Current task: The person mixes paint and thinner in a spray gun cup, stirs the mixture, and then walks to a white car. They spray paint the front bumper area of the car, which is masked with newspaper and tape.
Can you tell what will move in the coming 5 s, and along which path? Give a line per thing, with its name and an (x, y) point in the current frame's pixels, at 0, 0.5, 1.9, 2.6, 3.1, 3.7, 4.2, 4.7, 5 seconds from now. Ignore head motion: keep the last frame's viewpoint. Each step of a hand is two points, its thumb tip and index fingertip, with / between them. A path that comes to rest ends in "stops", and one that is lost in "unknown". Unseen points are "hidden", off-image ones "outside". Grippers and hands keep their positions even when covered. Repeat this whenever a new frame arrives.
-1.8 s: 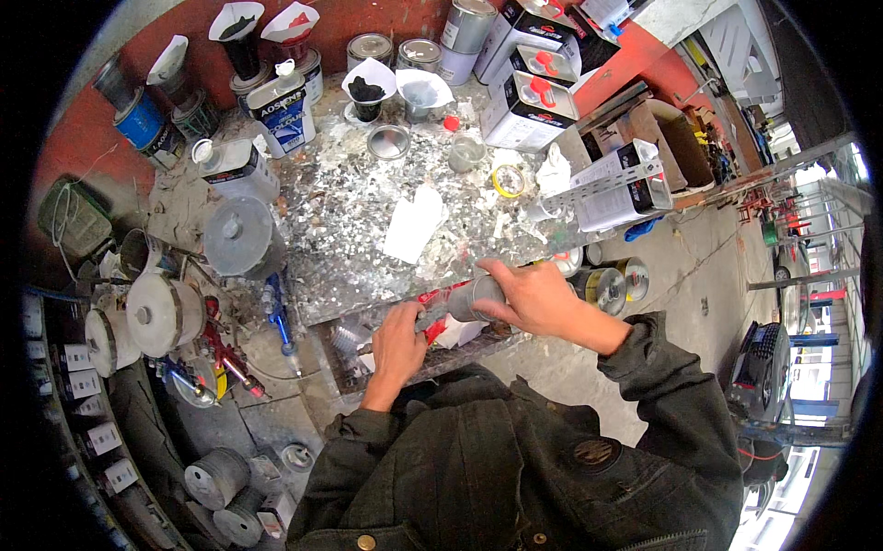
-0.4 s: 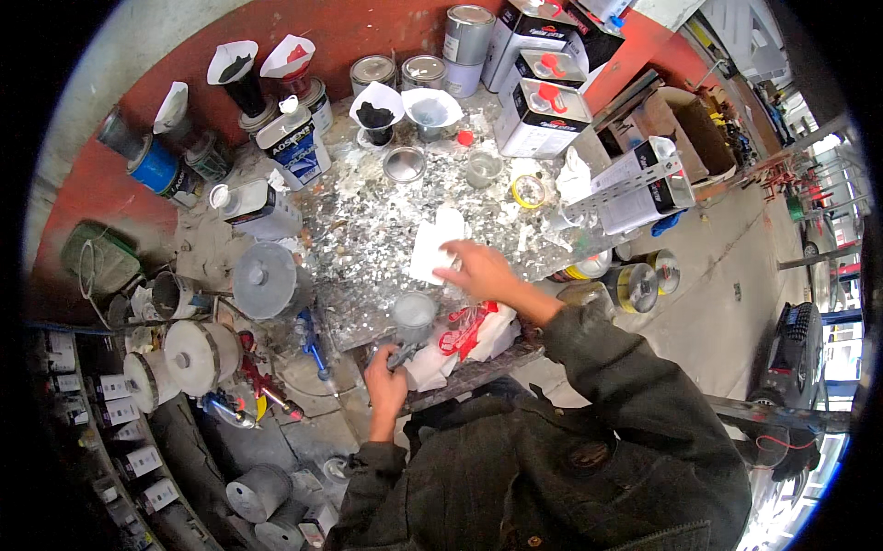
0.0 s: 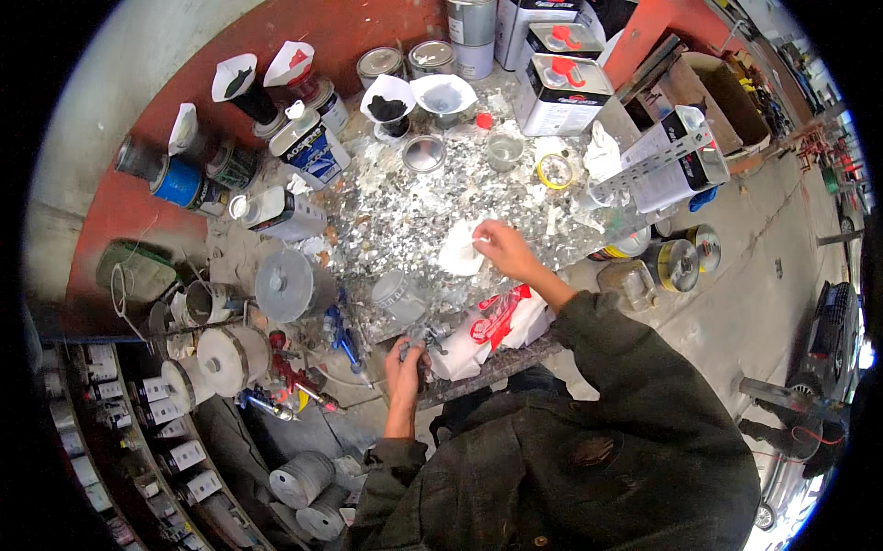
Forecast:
gray spray gun with cup: (411, 322) (468, 283) (612, 311) (730, 434) (757, 456) (764, 454) (797, 388) (818, 354) (825, 357)
white paper wipe: (462, 249) (504, 289) (537, 253) hidden hidden hidden hidden hidden hidden
left hand: (419, 344)/(416, 339) (466, 316)/(459, 311) (608, 343)/(606, 318) (726, 443)/(730, 436) (762, 421)/(760, 423) (779, 406)/(778, 408) (792, 349)/(794, 350) (814, 322)/(816, 322) (824, 326)/(825, 328)
right hand: (477, 245)/(478, 237) (500, 271)/(503, 250) (617, 355)/(653, 311) (721, 439)/(727, 434) (755, 453)/(759, 454) (761, 453)/(762, 457) (796, 387)/(794, 387) (818, 352)/(816, 355) (824, 356)/(824, 358)

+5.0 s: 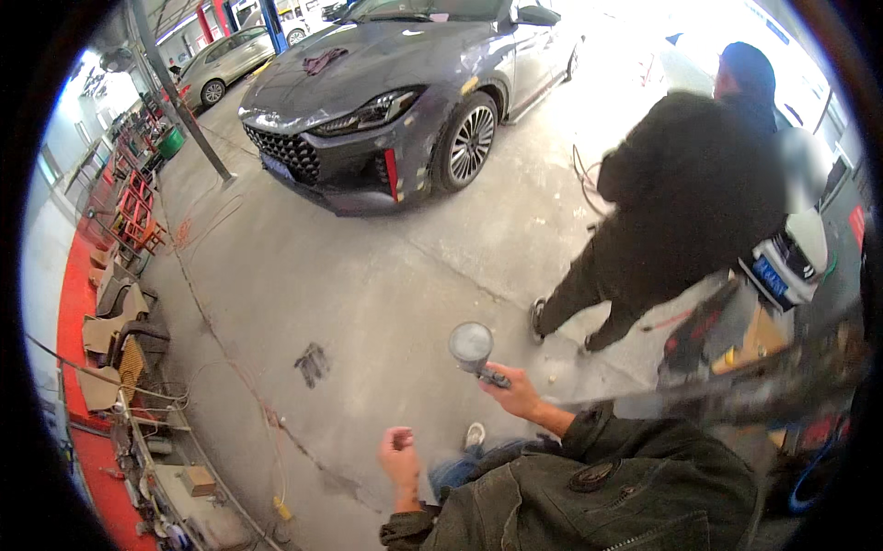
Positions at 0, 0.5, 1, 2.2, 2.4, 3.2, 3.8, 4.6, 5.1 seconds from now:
gray spray gun with cup: (476, 358) (488, 206) (524, 142) (594, 75) (602, 69) (620, 54) (628, 45) (635, 47) (646, 59)
left hand: (407, 441)/(407, 433) (402, 253)/(406, 244) unknown
right hand: (484, 386)/(483, 367) (481, 223)/(487, 221) (516, 148)/(522, 148) (589, 75)/(593, 76) (600, 69)/(603, 71) (619, 53)/(621, 54) (628, 46)/(629, 47) (633, 46)/(635, 47) (642, 58)/(643, 59)

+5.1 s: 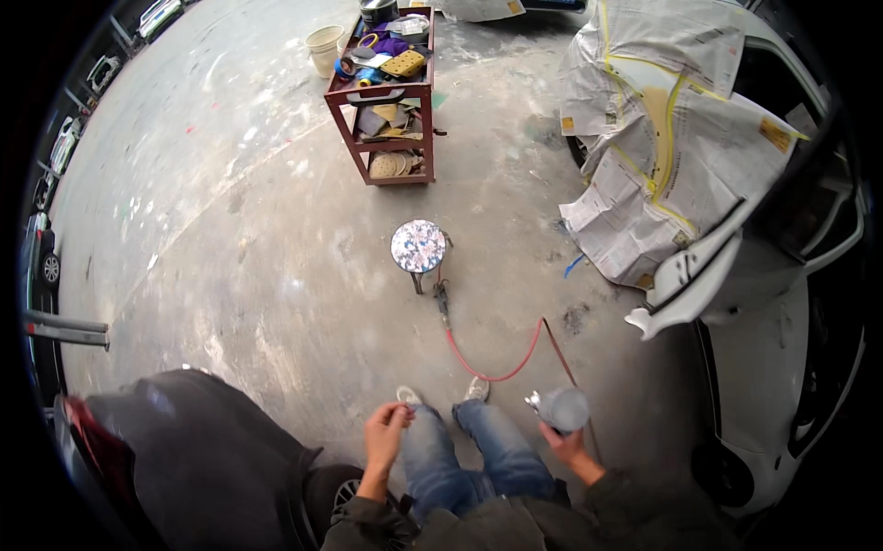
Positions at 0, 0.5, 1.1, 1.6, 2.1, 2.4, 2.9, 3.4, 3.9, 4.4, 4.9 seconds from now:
gray spray gun with cup: (555, 410) (562, 450) (545, 433) (520, 267) outside outside outside outside outside outside outside
red air hose: (539, 328) (539, 328) (549, 404) (507, 369) (422, 294) (387, 241) (409, 239) (428, 237) (445, 236) (445, 244) (404, 200)
black air blow gun with red nozzle: (440, 293) (440, 293) (453, 314) (395, 226) (395, 74) (427, 22) outside outside outside (447, 13) (357, 48)
left hand: (402, 409)/(406, 406) (437, 344)/(434, 344) (454, 359)/(442, 349) (409, 284)/(410, 293) (402, 189)/(409, 189) (399, 105)/(396, 107) (404, 53)/(412, 30) (387, 33)/(398, 25) (393, 52)/(405, 53) (395, 60)/(399, 75) (350, 77)/(354, 85)
right hand: (540, 426)/(543, 416) (537, 456)/(544, 452) (521, 438)/(531, 433) (494, 276)/(502, 271) (379, 20)/(397, 18) outside outside outside outside outside outside/(480, 22)

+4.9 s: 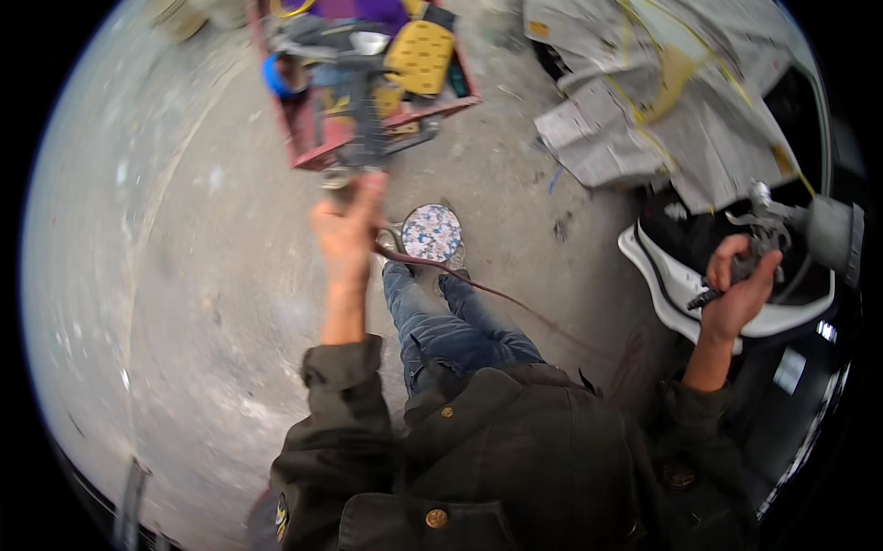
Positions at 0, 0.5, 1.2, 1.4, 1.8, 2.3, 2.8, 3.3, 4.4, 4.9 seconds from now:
gray spray gun with cup: (775, 234) (728, 320) (712, 345) (743, 332) (812, 337) (812, 363) (747, 289) (695, 154) outside outside
red air hose: (483, 287) (511, 261) (525, 289) (620, 328) (702, 375) (700, 435) (636, 387) (631, 274) (596, 61) (541, 15)
black air blow gun with red nozzle: (356, 90) (341, 53) (336, 56) (336, 56) (336, 56) (336, 56) (336, 56) (336, 56) hidden hidden
left hand: (372, 174)/(381, 184) (368, 101)/(365, 117) (397, 158)/(394, 168) (589, 285)/(582, 275) (712, 361)/(705, 341) (714, 425)/(706, 406) (653, 349)/(635, 346) (611, 221)/(610, 254) (568, 32)/(562, 29) (508, 28)/(508, 32)
right hand: (778, 254)/(727, 252) (723, 333)/(683, 344) (696, 341)/(687, 356) (729, 325)/(722, 344) (803, 346)/(812, 317) (793, 401)/(805, 384) (725, 329)/(711, 330) (705, 189)/(670, 183) (752, 11)/outside outside/(503, 2)

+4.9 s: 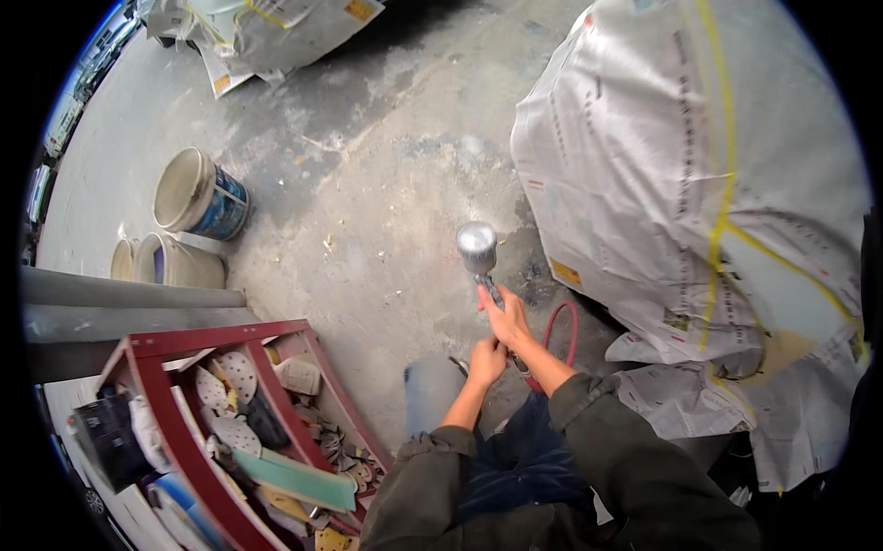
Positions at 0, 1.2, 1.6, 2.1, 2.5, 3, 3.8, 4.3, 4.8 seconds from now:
gray spray gun with cup: (483, 273) (478, 277) (477, 283) (481, 283) (484, 283) (478, 279) (491, 282) (492, 296) (510, 288)
red air hose: (555, 320) (551, 328) (557, 327) (557, 330) (554, 327) (552, 321) (554, 322) (563, 339) (562, 343)
left hand: (506, 341)/(509, 343) (470, 307)/(466, 305) (481, 300)/(473, 299) (484, 299)/(479, 303) (486, 301)/(486, 310) (493, 328)/(490, 334) (474, 303)/(483, 306) (467, 288)/(479, 303) (487, 310)/(484, 311)
right hand: (480, 288)/(485, 302) (476, 282)/(473, 294) (494, 283)/(477, 305) (489, 291)/(481, 312) (489, 287)/(482, 308) (481, 277)/(475, 297) (502, 282)/(483, 299) (509, 305)/(490, 323) (527, 292)/(496, 307)

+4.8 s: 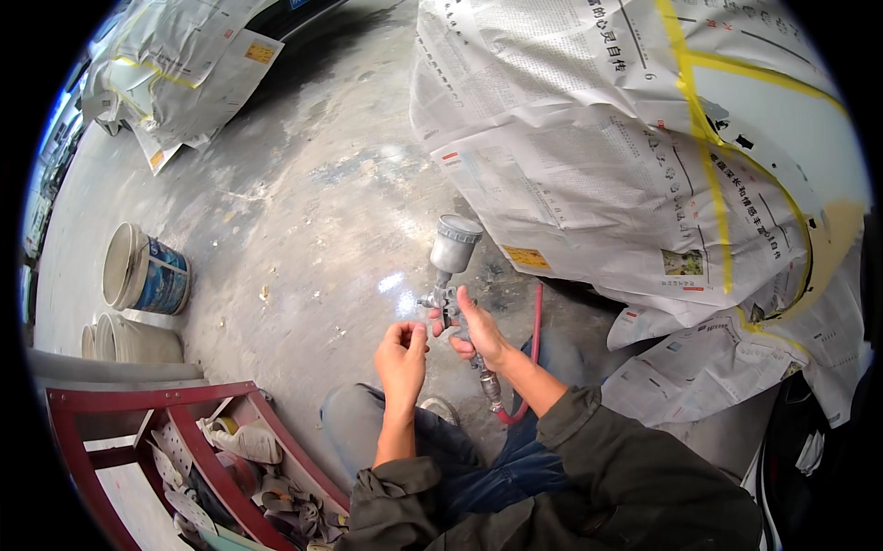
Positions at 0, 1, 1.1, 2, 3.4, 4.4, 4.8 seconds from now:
gray spray gun with cup: (444, 289) (451, 288) (450, 290) (429, 310) hidden (792, 400) (817, 390)
red air hose: (535, 344) (532, 329) (531, 331) (522, 324) (596, 419) (564, 355) (568, 369)
left hand: (424, 325)/(424, 327) (474, 357)/(481, 365) (472, 360)/(476, 366) (494, 395)/(478, 394) (591, 354)/(573, 347) (480, 291)/(457, 316) (486, 318)/(465, 327)
right hand: (466, 288)/(435, 319) (464, 278)/(444, 311) (459, 281)/(442, 314) (424, 312)/(439, 336) unknown

